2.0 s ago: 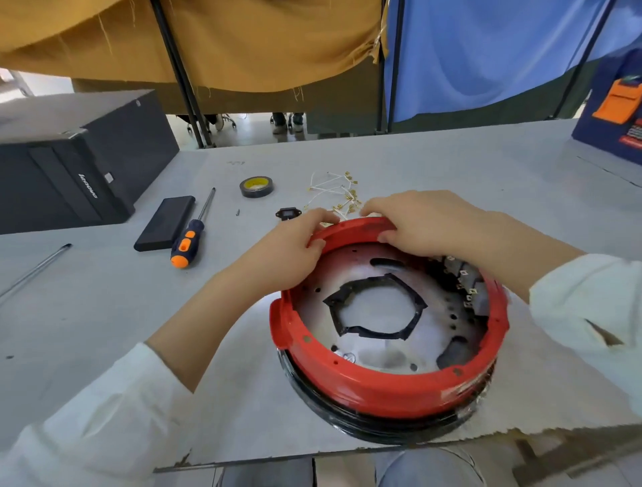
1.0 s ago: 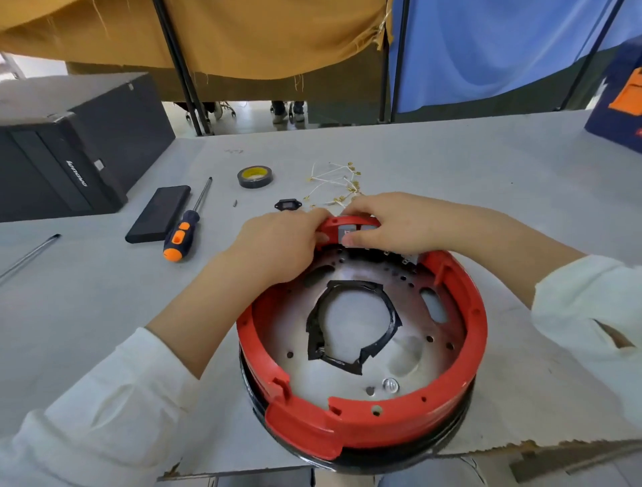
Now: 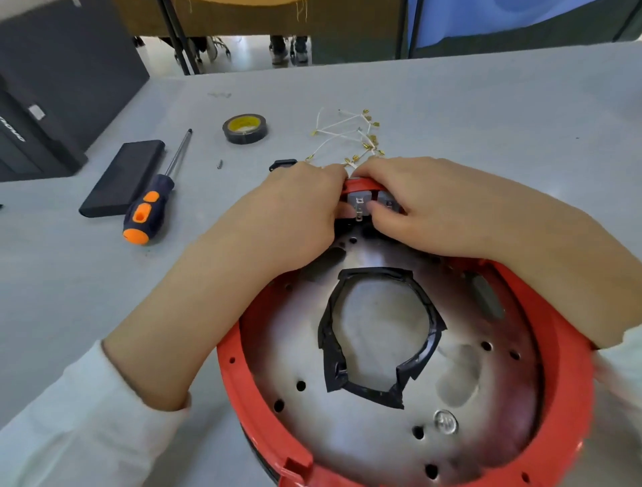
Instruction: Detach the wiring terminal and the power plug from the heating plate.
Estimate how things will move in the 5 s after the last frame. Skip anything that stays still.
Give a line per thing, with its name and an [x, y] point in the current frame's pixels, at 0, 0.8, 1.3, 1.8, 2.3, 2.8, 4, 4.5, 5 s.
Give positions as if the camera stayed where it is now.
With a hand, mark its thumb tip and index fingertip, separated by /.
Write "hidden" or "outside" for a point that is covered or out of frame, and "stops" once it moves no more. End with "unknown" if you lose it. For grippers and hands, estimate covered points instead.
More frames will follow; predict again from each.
round heating plate with red rim: [396, 346] [396, 347] [391, 333] [385, 331] [389, 332] [387, 328] [390, 327] [389, 325] [385, 321]
small gray terminal block: [359, 203] [360, 200] [360, 197] [359, 197] [360, 196] [360, 193] [363, 194] [362, 188] [363, 189]
left hand: [327, 196]/[329, 193] [323, 195]/[332, 183] [337, 192]/[332, 183] [349, 195]/[343, 179] [331, 200]/[337, 175] [338, 195]/[339, 172] [348, 179]/[342, 169] [347, 177]/[343, 171] [345, 180]/[345, 175]
right hand: [365, 201]/[348, 187] [364, 193]/[356, 182] [367, 190]/[360, 186] [369, 197]/[356, 181] [370, 198]/[364, 178] [368, 196]/[367, 183] [366, 181]/[356, 180] [361, 179]/[359, 180] [363, 180]/[354, 177]

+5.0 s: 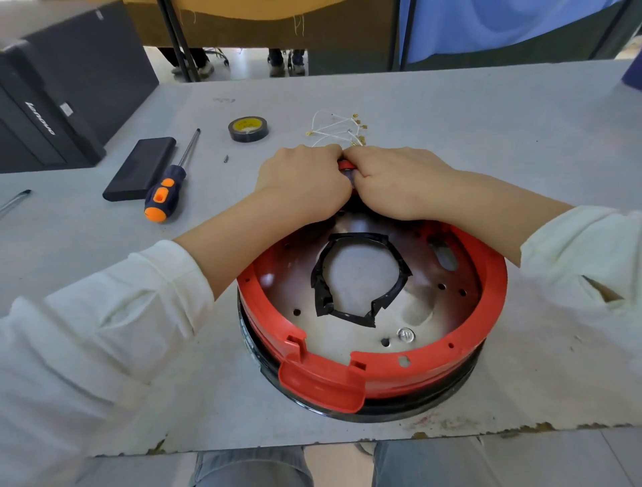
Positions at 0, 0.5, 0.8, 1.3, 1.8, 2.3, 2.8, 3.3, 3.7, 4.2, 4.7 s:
small gray terminal block: [349, 176] [346, 181] [346, 180] [345, 180] [347, 183] [347, 182] [348, 180] [348, 180] [348, 180] [343, 159] [357, 138]
left hand: [334, 168]/[335, 165] [342, 191]/[337, 168] [346, 191]/[341, 166] [357, 200]/[342, 166] [326, 191]/[332, 168] [347, 198]/[338, 167] [335, 182]/[329, 172] [328, 186]/[325, 174] [328, 184]/[325, 176] [326, 177]/[325, 173] [349, 183]/[346, 146]
right hand: [349, 167]/[342, 167] [354, 179]/[340, 164] [355, 177]/[344, 164] [348, 181]/[339, 161] [360, 182]/[355, 167] [353, 180]/[354, 162] [360, 182]/[363, 175] [360, 180]/[363, 173] [359, 179]/[364, 171] [352, 171]/[363, 166] [348, 131]/[361, 130]

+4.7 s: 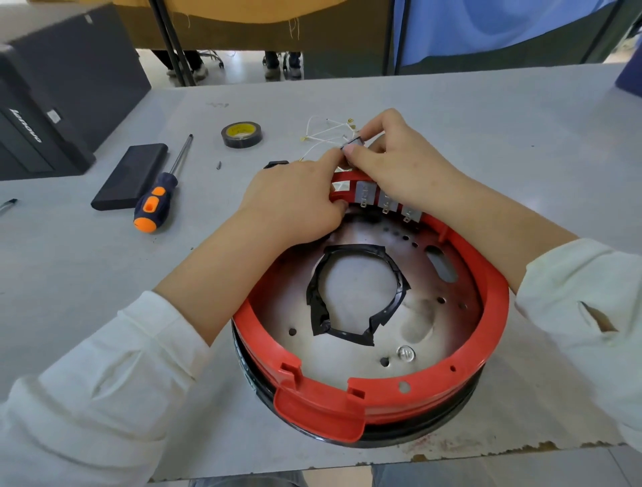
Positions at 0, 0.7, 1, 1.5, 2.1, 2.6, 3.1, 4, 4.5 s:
round heating plate with red rim: [367, 304] [364, 310] [366, 309] [367, 306] [371, 330] [376, 327] [381, 327] [367, 323] [370, 324]
small gray terminal block: [352, 146] [346, 162] [341, 166] [332, 171] [323, 177] stops
small gray terminal block: [365, 192] [365, 195] [365, 195] [364, 194] [336, 208] [338, 206] stops
small gray terminal block: [388, 202] [388, 199] [390, 199] [387, 198] [361, 205] [363, 204] hidden hidden hidden
left hand: [345, 191]/[341, 154] [340, 193]/[333, 179] [336, 189]/[332, 177] [310, 190]/[323, 182] [339, 219]/[325, 212] [333, 207]/[337, 197] [314, 207]/[311, 196] [327, 200]/[321, 192] [318, 202]/[318, 189]
right hand: [343, 139]/[356, 138] [352, 173]/[326, 173] [341, 176]/[318, 172] [336, 158]/[343, 172] [337, 208]/[331, 203] [343, 202]/[343, 196] [342, 198]/[354, 195] [345, 203]/[360, 194] [346, 198]/[359, 191]

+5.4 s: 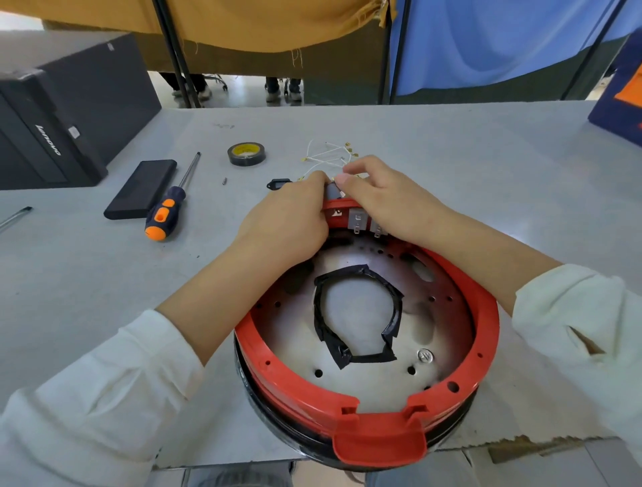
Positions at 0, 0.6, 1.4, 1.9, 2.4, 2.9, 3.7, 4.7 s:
round heating plate with red rim: [363, 327] [365, 328] [375, 327] [378, 329] [377, 329] [377, 329] [366, 326] [359, 330]
small gray terminal block: [322, 195] [322, 195] [322, 195] [306, 187] [295, 188] stops
small gray terminal block: [334, 191] [343, 175] [341, 193] [335, 192] [328, 192] [322, 191] stops
small gray terminal block: [357, 219] [358, 220] [358, 220] [360, 221] [359, 221] [360, 221] [343, 218] [331, 220]
left hand: [308, 207]/[320, 191] [318, 217]/[314, 173] [318, 215]/[314, 208] [317, 215]/[312, 206] [317, 214]/[314, 203] [315, 215]/[313, 207] [295, 220]/[294, 207] [322, 214]/[339, 196]
right hand: [334, 171]/[335, 173] [336, 171]/[340, 173] [347, 201]/[330, 188] [313, 200]/[309, 191] [314, 199]/[310, 181] [319, 204]/[319, 192] [350, 211]/[337, 202] [336, 212]/[327, 207]

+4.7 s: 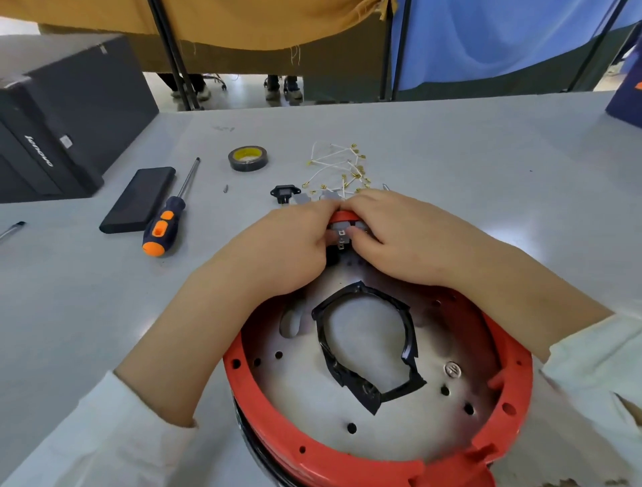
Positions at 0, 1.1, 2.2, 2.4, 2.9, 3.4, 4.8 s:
round heating plate with red rim: [375, 351] [375, 354] [366, 344] [368, 345] [365, 342] [363, 343] [368, 339]
left hand: [332, 225]/[349, 204] [324, 231]/[341, 202] [314, 230]/[318, 220] [314, 232]/[317, 216] [321, 227]/[319, 216] [323, 228]/[326, 207] [319, 219]/[321, 209]
right hand: [347, 224]/[336, 217] [347, 227]/[338, 212] [351, 220]/[346, 210] [347, 219]/[349, 208] [348, 218]/[353, 206] [346, 223]/[349, 203] [345, 214]/[348, 200]

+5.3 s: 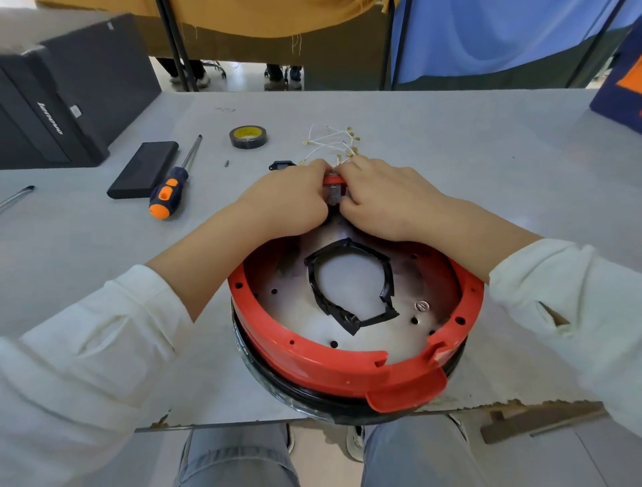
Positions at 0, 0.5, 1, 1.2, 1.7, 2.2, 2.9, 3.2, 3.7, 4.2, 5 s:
left hand: [317, 191]/[327, 172] [321, 201]/[325, 171] [319, 201]/[319, 176] [317, 198]/[316, 173] [320, 199]/[318, 174] [322, 196]/[320, 177] [324, 197]/[316, 177] [334, 210]/[325, 171] [331, 189]/[333, 170] [316, 186]/[314, 181] [318, 182]/[326, 175]

